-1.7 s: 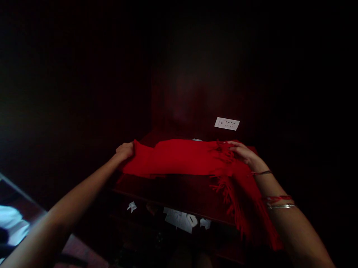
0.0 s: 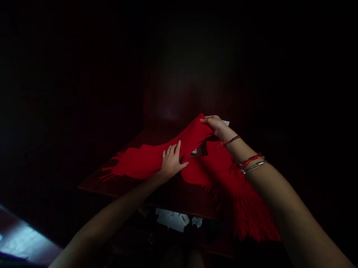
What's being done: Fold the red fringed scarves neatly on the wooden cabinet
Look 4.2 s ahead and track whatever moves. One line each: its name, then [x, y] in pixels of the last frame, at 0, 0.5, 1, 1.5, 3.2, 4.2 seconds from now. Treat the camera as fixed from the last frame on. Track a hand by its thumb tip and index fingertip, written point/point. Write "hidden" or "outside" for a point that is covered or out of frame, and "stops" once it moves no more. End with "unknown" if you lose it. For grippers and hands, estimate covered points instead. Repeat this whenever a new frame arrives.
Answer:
red fringed scarf: [180, 147] [189, 128] [178, 157] [176, 163] [187, 169] [187, 171]
left hand: [186, 161]/[178, 140] [168, 116]/[172, 111] [142, 148]/[144, 146] [152, 155]/[148, 150] [156, 172]/[157, 172] [153, 170]/[159, 171]
right hand: [201, 121]/[201, 119] [244, 107]/[245, 102] [246, 152]/[241, 151] [194, 179]/[193, 166] [220, 175]/[216, 165] [235, 168]/[241, 158]

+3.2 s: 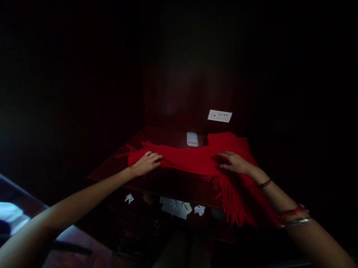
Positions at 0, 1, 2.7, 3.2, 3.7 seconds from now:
red fringed scarf: [187, 160] [188, 163] [173, 163] [171, 163] [174, 167]
left hand: [158, 164]/[159, 164] [155, 161]/[161, 162] [124, 151]/[128, 138] [127, 153]/[127, 141] [125, 150]/[128, 142]
right hand: [220, 166]/[217, 156] [237, 159]/[242, 149] [180, 156]/[178, 156] [180, 152]/[181, 146] [197, 160]/[193, 155]

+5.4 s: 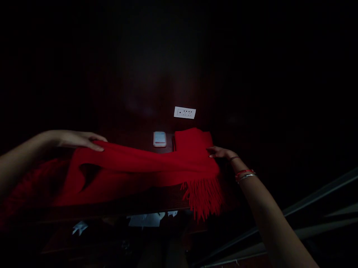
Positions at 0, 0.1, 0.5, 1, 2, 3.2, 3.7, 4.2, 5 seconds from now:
red fringed scarf: [140, 170] [136, 175] [137, 177] [140, 174] [150, 178] [139, 174] [138, 170] [135, 171] [134, 171]
right hand: [210, 157]/[206, 149] [208, 157]/[205, 149] [209, 151]/[207, 149] [212, 142]/[211, 143] [209, 138]/[209, 139] [200, 152]/[198, 149] [182, 172]/[179, 172] [189, 173]/[185, 172] [192, 176]/[189, 176]

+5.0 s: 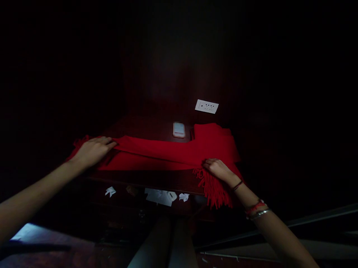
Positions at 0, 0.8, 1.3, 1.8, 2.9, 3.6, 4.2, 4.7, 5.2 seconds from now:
red fringed scarf: [157, 153] [159, 155] [167, 148] [161, 148] [167, 150] [169, 151] [171, 150] [174, 151] [169, 149]
left hand: [108, 147]/[119, 146] [125, 133]/[128, 137] [126, 135]/[129, 131] [121, 137]/[122, 136] [102, 143]/[94, 132] [93, 148]/[92, 137] [109, 150]/[115, 148] [107, 162]/[106, 149] [101, 151]/[92, 144]
right hand: [207, 167]/[204, 167] [185, 146]/[185, 144] [202, 138]/[205, 138] [172, 142]/[171, 139] [127, 152]/[125, 155] [142, 137]/[138, 137] [143, 138]/[143, 138] [145, 127]/[144, 123] [129, 143]/[128, 139]

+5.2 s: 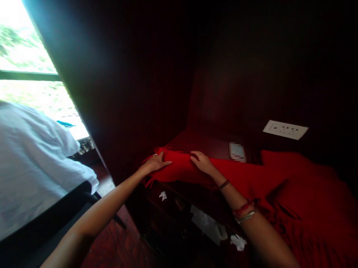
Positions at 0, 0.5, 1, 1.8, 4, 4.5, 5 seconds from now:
red fringed scarf: [229, 176] [212, 170] [202, 169] [208, 174] [211, 178] [215, 181] [222, 180]
left hand: [169, 160]/[163, 152] [168, 140]/[167, 139] [157, 148]/[162, 142] [182, 166]/[181, 157] [170, 163]/[173, 156] [192, 163]/[194, 156] [191, 160]/[192, 154]
right hand: [191, 159]/[189, 154] [223, 185]/[221, 170] [231, 180]/[222, 174] [241, 193]/[226, 183] unknown

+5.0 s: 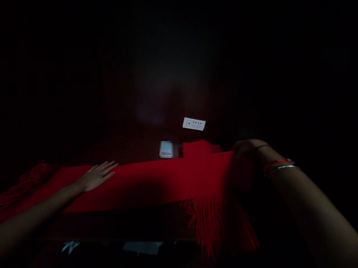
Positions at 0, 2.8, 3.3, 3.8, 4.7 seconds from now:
red fringed scarf: [148, 183] [174, 139] [163, 157] [163, 154] [144, 166]
left hand: [112, 173]/[116, 164] [91, 117]/[95, 126] [90, 121]/[92, 125] [121, 131]/[116, 133] [116, 135]/[114, 138]

